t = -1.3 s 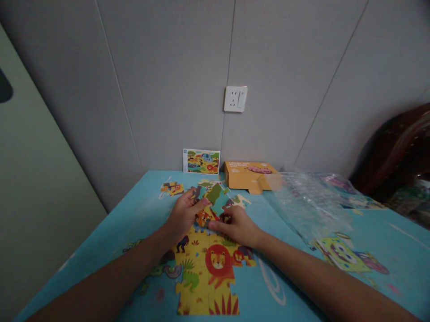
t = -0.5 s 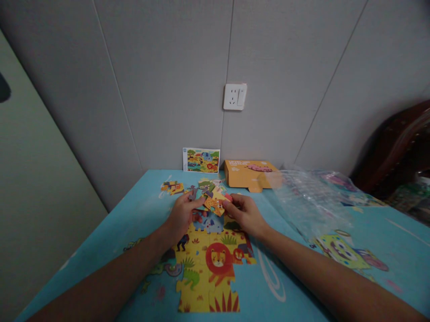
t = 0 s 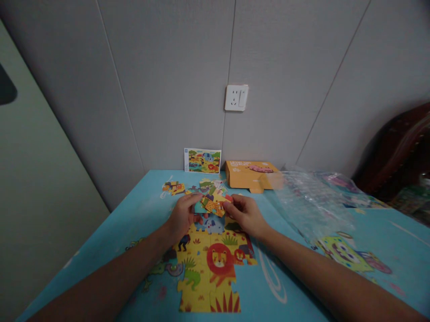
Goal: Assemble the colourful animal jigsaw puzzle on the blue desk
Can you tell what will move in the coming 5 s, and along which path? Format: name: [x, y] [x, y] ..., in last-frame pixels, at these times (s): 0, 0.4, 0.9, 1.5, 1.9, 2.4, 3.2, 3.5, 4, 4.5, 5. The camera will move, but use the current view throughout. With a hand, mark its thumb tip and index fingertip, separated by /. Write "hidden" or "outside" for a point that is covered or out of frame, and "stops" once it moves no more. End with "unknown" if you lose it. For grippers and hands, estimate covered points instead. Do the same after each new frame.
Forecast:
orange and yellow tiger puzzle piece: [217, 203] [216, 203] [216, 203] [216, 205] [215, 206] [214, 208] [214, 210] [214, 210] stops
teal and green puzzle piece: [201, 200] [201, 200] [199, 201] [201, 207] [202, 210] [203, 206] hidden hidden hidden hidden hidden
left hand: [204, 196]/[206, 200] [201, 195]/[207, 199] [198, 192]/[205, 199] [204, 195]/[205, 205] [207, 197]/[207, 206] [216, 209]/[209, 214] [216, 210]/[209, 213] [217, 211]/[211, 213] [216, 210]/[208, 213] [216, 209]/[209, 213] [216, 203]/[210, 214]

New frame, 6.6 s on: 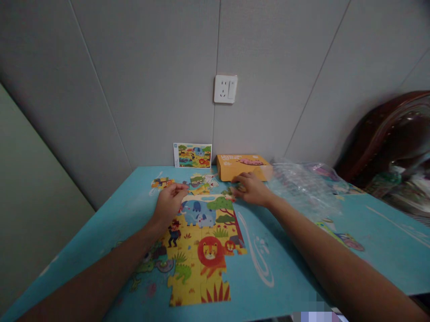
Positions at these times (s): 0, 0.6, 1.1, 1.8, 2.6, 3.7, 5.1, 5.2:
cream sky and treetop puzzle piece: [230, 192] [228, 191] [223, 188] [223, 185] [207, 191] [207, 194] [242, 184] [241, 185]
left hand: [189, 191]/[188, 190] [191, 194]/[192, 195] [195, 196]/[195, 198] [203, 199]/[203, 197] [201, 197]/[200, 195] [203, 200]/[201, 197] [164, 186]/[160, 182] [166, 187]/[160, 183]
right hand: [237, 192]/[234, 185] [227, 199]/[223, 190] [228, 189]/[221, 189] [230, 182]/[224, 185] [215, 201]/[213, 195] [214, 203]/[213, 200] [250, 185]/[247, 183] [249, 185]/[246, 183]

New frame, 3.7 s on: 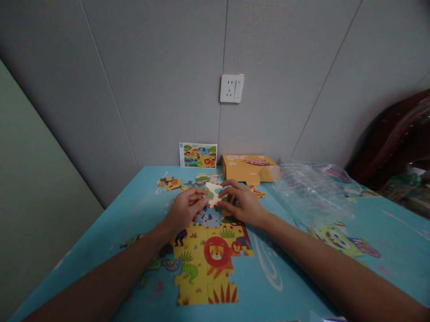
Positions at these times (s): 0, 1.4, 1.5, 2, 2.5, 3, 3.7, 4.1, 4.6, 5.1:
cream sky and treetop puzzle piece: [213, 194] [248, 185] stops
yellow lion-body corner puzzle piece: [172, 184] [172, 184] [172, 184] [170, 184] [167, 187] [193, 193] [216, 200] [213, 203] [234, 227] [248, 275]
yellow puzzle piece with dark markings: [163, 182] hidden hidden hidden hidden [197, 182] [173, 185] stops
left hand: [209, 200]/[207, 197] [170, 185]/[166, 181] [171, 186]/[166, 182] [174, 187]/[170, 178] [175, 190]/[168, 185] [197, 186]/[198, 194] [178, 183]/[174, 178] [198, 206]/[203, 199] [204, 247]/[217, 216] [212, 264]/[232, 264]
right hand: [220, 203]/[220, 200] [257, 186]/[253, 183] [255, 185]/[252, 184] [246, 185]/[244, 184] [242, 190]/[239, 189] [217, 200]/[219, 202] [226, 201]/[221, 178] [225, 205]/[222, 200] [236, 224]/[237, 215] [254, 279]/[247, 254]

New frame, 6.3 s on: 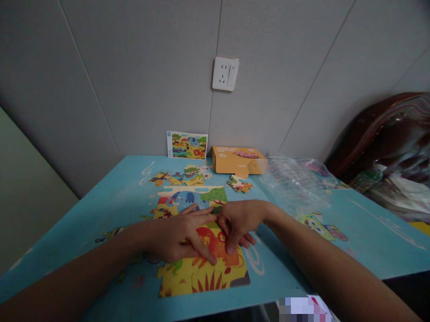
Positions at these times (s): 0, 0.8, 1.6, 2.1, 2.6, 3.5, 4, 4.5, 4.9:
yellow lion-body corner puzzle piece: [232, 267] [239, 261] stops
left hand: [203, 255]/[220, 264] [184, 199]/[187, 194] [184, 196]/[184, 192] [177, 192]/[171, 184] [178, 191]/[170, 183] [177, 189]/[172, 182] [176, 187]/[173, 184] [175, 187]/[174, 185] [170, 178]/[170, 181]
right hand: [230, 263]/[238, 246] [200, 231]/[196, 217] [194, 282]/[173, 251] [197, 277]/[176, 248] [197, 254]/[183, 237] [199, 248]/[184, 234] [199, 248]/[184, 233] [198, 247]/[185, 232] [203, 218]/[192, 226]

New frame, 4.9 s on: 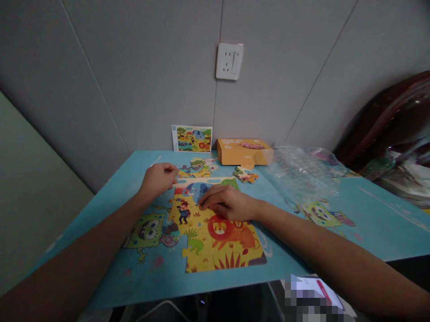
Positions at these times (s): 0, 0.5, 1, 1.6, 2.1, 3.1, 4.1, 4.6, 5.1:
orange and yellow tiger puzzle piece: [248, 177] [248, 177] [248, 177] [248, 177] [248, 177] hidden [230, 170] [207, 187] [176, 163]
teal and green puzzle piece: [239, 174] [239, 174] [239, 174] [239, 174] [239, 174] [239, 174] [229, 168] [212, 189] [179, 166]
cream sky and treetop puzzle piece: [245, 170] [245, 170] [245, 170] [245, 170] [245, 166] [208, 184] hidden hidden hidden
yellow puzzle piece with dark markings: hidden [168, 168] [170, 170] hidden hidden [159, 172] stops
left hand: [178, 170]/[178, 173] [172, 173]/[170, 168] [176, 171]/[175, 165] [177, 172]/[176, 169] [181, 174]/[186, 171] [205, 187]/[208, 180] [182, 166]/[180, 159] [206, 191]/[206, 193] [181, 165]/[178, 168]
right hand: [212, 207]/[202, 214] [218, 198]/[207, 205] [217, 199]/[206, 206] [216, 199]/[204, 208] [245, 164]/[247, 163] [207, 194]/[205, 185] [231, 166]/[230, 165] [211, 191]/[208, 186] [201, 250]/[190, 224]

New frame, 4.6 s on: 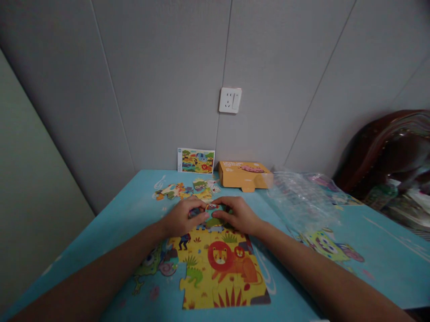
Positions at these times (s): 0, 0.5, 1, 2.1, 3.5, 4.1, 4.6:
partly assembled animal jigsaw: [213, 249] [213, 247] [217, 243] [223, 230] stops
orange and yellow tiger puzzle piece: [208, 210] [179, 185] [182, 184] [197, 203] [183, 200] [192, 204] [192, 206]
teal and green puzzle piece: [213, 213] [182, 187] [185, 190] [198, 216] [207, 218] [193, 260] [192, 262]
yellow lion-body corner puzzle piece: [253, 283] [254, 287] [258, 281] [261, 260] [261, 260] hidden hidden
left hand: [207, 214]/[207, 217] [184, 187]/[181, 190] [184, 187]/[181, 192] [201, 204]/[192, 209] [187, 189]/[188, 193] [192, 205]/[197, 207] [196, 209]/[196, 213]
right hand: [212, 215]/[209, 209] [201, 281]/[190, 250] [200, 293]/[189, 263] [208, 213]/[217, 220] [211, 209]/[213, 207] [201, 245]/[209, 242] [200, 252]/[206, 249]

